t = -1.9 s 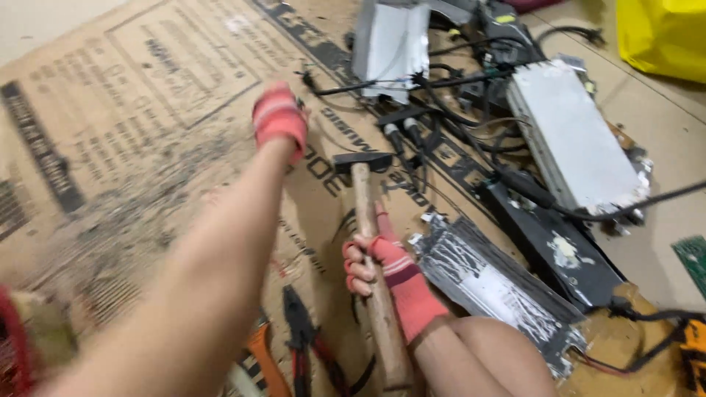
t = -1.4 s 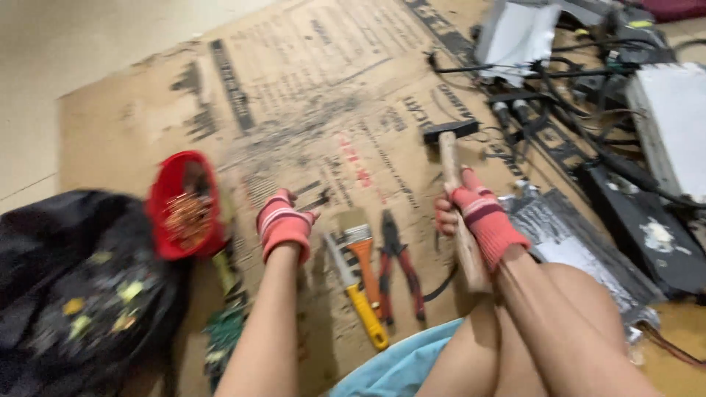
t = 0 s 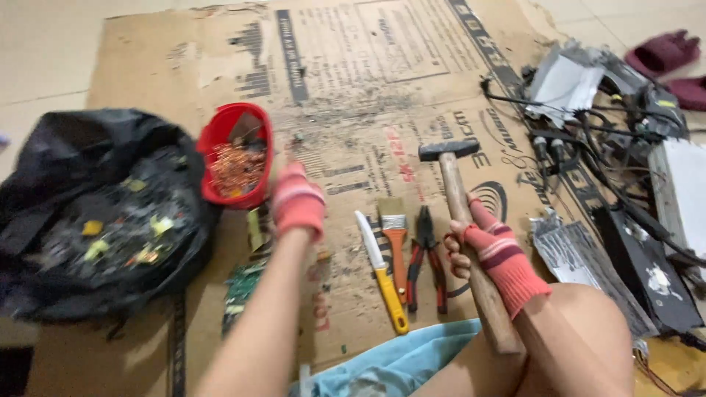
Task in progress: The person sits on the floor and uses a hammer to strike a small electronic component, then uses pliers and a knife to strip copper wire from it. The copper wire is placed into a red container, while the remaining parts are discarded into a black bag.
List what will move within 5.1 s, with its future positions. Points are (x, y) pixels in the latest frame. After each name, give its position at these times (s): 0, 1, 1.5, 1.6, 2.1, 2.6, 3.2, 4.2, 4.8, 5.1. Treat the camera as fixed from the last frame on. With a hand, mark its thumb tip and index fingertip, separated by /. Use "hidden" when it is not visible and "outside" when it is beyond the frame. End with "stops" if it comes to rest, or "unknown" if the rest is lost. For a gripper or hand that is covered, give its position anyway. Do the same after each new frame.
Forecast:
hammer with wooden handle: (466, 226) (371, 121) (412, 233) (409, 197) (396, 224) (349, 100) (394, 85) (445, 330) stops
small copper-wound electronic component: (297, 139) (297, 139) (297, 139) (297, 139) (297, 139) (297, 139) (297, 139) (353, 182) (364, 249) (360, 238)
left hand: (308, 190)/(299, 186) (310, 213)/(299, 202) (316, 213)/(306, 198) (323, 206)/(314, 197) (297, 224)/(297, 212) (297, 233)/(299, 224) (301, 235)/(299, 225) (373, 202)/(361, 174) (375, 268)/(355, 226) (375, 250)/(370, 226)
right hand: (451, 227)/(464, 194) (395, 155)/(396, 128) (416, 233)/(429, 197) (419, 202)/(434, 162) (418, 227)/(417, 191) (403, 99)/(404, 75) (445, 85)/outside (428, 222)/(417, 201) (388, 239)/(387, 251) (391, 227)/(384, 240)

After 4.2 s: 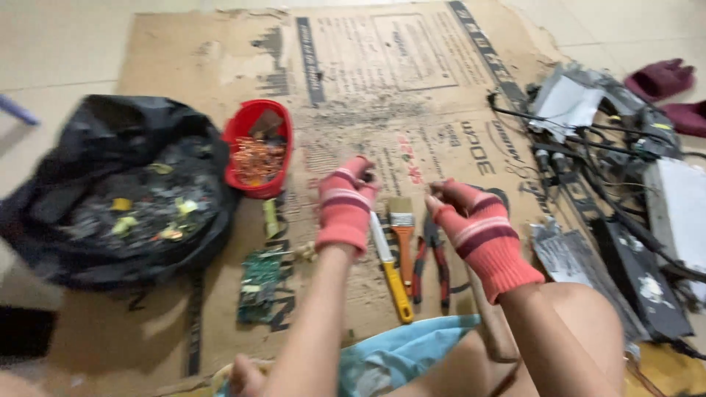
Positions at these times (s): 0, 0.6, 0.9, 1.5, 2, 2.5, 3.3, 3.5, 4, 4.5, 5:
small copper-wound electronic component: (367, 174) (374, 250) (364, 240) (344, 228) (354, 239) (357, 243) (359, 282) (368, 270) (257, 271) (256, 252) (219, 235)
left hand: (386, 193)/(375, 167) (390, 241)/(372, 204) (390, 225)/(386, 204) (367, 217)/(368, 186) (380, 226)/(378, 208) (369, 224)/(376, 206) (366, 275)/(376, 256) (386, 264)/(385, 241) (271, 252)/(273, 251) (255, 240)/(260, 241) (248, 230)/(245, 213)
right hand: (437, 208)/(427, 191) (401, 219)/(400, 231) (405, 206)/(398, 218) (387, 214)/(376, 214) (405, 219)/(393, 214) (406, 223)/(401, 218) (433, 235)/(427, 230) (447, 245)/(443, 238) (451, 260)/(449, 248) (287, 175)/(289, 168) (235, 182)/(235, 182)

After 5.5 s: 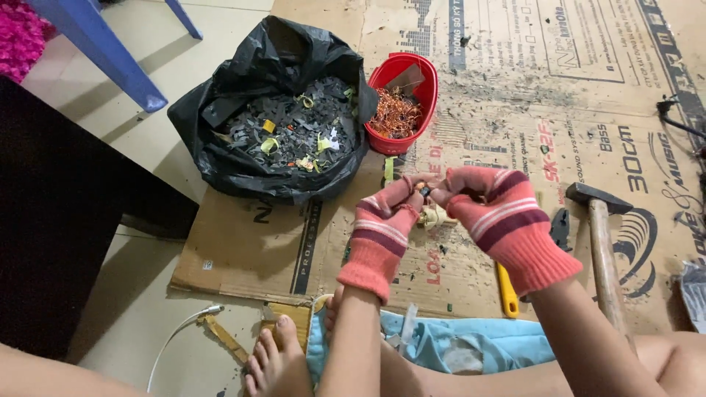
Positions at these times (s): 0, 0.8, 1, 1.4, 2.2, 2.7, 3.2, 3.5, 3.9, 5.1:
small copper-wound electronic component: (424, 190) (451, 204) (460, 205) (415, 180) (440, 186) (475, 198) (482, 193) (487, 201) (459, 197) (576, 239)
left hand: (427, 196)/(426, 176) (451, 215)/(455, 198) (460, 214)/(464, 191) (423, 188)/(414, 173) (449, 199)/(439, 171) (468, 188)/(463, 184) (487, 195)/(473, 183) (488, 201)/(488, 187) (466, 202)/(469, 194) (570, 236)/(562, 225)
right hand: (443, 202)/(435, 197) (460, 214)/(458, 204) (484, 201)/(476, 206) (492, 188)/(488, 197) (459, 186)/(456, 190) (499, 203)/(495, 206) (500, 207)/(498, 213) (503, 216)/(506, 220) (586, 210)/(582, 209) (645, 226)/(637, 232)

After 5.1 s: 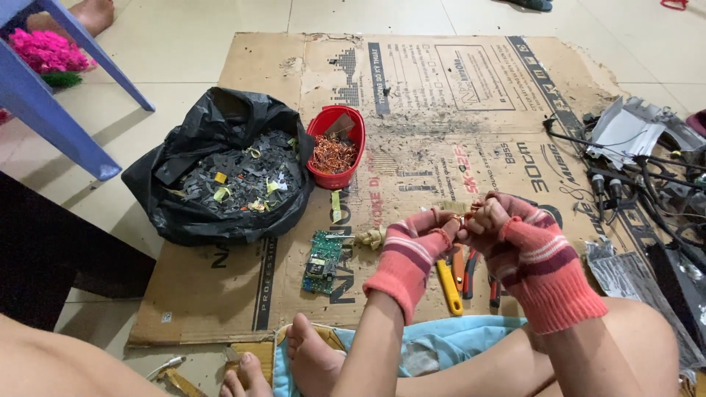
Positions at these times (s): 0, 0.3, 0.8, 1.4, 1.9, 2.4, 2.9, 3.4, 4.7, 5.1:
small copper-wound electronic component: (459, 221) (449, 202) (471, 223) (400, 224) (216, 200) (202, 126) (196, 131) (193, 128) (459, 186) (442, 198)
left hand: (458, 220)/(454, 214) (449, 210)/(450, 194) (462, 231)/(472, 216) (391, 241)/(377, 236) (200, 224)/(216, 215) (171, 141)/(194, 147) (185, 133)/(175, 148) (176, 127)/(175, 142) (460, 186)/(458, 168) (453, 202)/(439, 190)
right hand: (493, 200)/(489, 205) (501, 220)/(499, 228) (487, 232)/(482, 227) (408, 221)/(406, 218) (221, 194)/(216, 188) (215, 110)/(214, 136) (216, 114)/(218, 144) (223, 113)/(223, 134) (494, 189)/(486, 188) (492, 198)/(475, 212)

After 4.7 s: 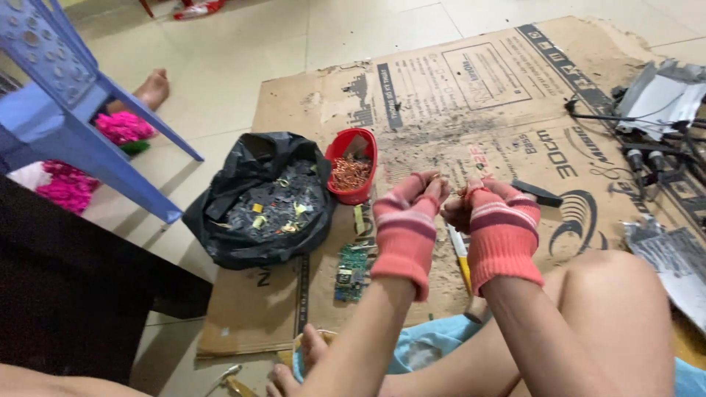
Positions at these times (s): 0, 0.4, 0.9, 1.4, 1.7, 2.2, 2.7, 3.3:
small copper-wound electronic component: (441, 183) (432, 197) (417, 206) (423, 204) (436, 213) (457, 221) (430, 207) (428, 216)
left hand: (440, 183)/(439, 167) (440, 199)/(431, 190) (422, 202)/(424, 201) (428, 208)/(422, 199) (434, 218)/(435, 206) (445, 230)/(456, 214) (427, 214)/(429, 205) (420, 216)/(413, 215)
right hand: (477, 181)/(471, 181) (473, 190)/(462, 205) (454, 227)/(455, 218) (430, 209)/(436, 189) (446, 205)/(451, 217) (464, 210)/(472, 224) (477, 200)/(464, 181) (454, 236)/(442, 229)

